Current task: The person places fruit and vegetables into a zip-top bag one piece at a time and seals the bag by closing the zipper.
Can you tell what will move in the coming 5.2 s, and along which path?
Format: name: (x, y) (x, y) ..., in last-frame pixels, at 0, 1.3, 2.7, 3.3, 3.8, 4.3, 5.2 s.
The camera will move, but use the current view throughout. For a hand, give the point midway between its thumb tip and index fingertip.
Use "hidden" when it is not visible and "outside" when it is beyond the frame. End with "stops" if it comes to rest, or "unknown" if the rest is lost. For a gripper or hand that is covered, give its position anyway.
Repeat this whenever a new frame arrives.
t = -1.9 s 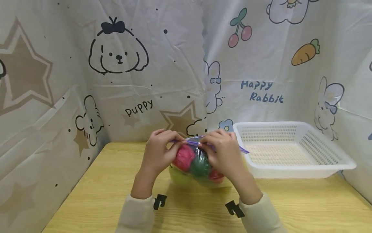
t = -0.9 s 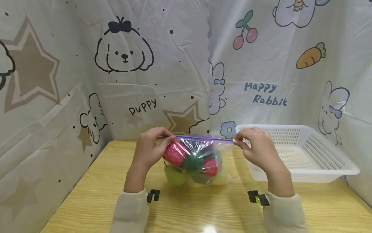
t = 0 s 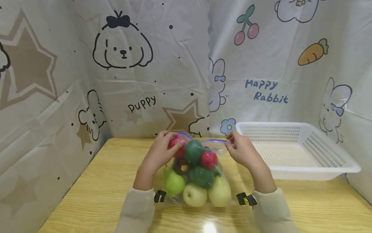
clear zip-top bag of fruit and vegetables: (196, 173) (194, 171) (197, 165) (197, 169) (199, 169) (199, 172) (200, 167)
left hand: (178, 138) (186, 153) (180, 153) (172, 145) (179, 147) (185, 154) (181, 147)
right hand: (221, 140) (195, 157) (203, 151) (205, 151) (206, 145) (201, 152) (202, 145)

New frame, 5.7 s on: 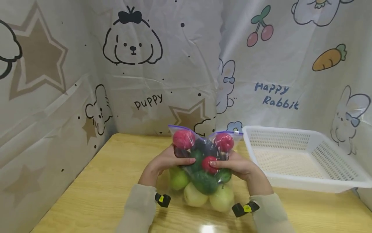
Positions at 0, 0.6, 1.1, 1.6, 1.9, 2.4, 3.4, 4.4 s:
clear zip-top bag of fruit and vegetables: (203, 170) (204, 170) (203, 170) (204, 172) (204, 169) (205, 170) (206, 167) (205, 154)
right hand: (205, 153) (210, 150) (207, 151) (207, 153) (208, 150) (218, 151) (211, 150) (216, 148)

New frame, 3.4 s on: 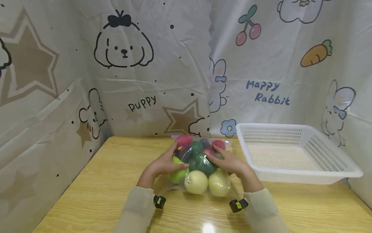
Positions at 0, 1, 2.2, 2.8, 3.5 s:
clear zip-top bag of fruit and vegetables: (201, 166) (200, 153) stops
left hand: (180, 150) (183, 147) (182, 140) (183, 141) (187, 143)
right hand: (205, 149) (210, 146) (211, 145) (210, 144) (241, 153)

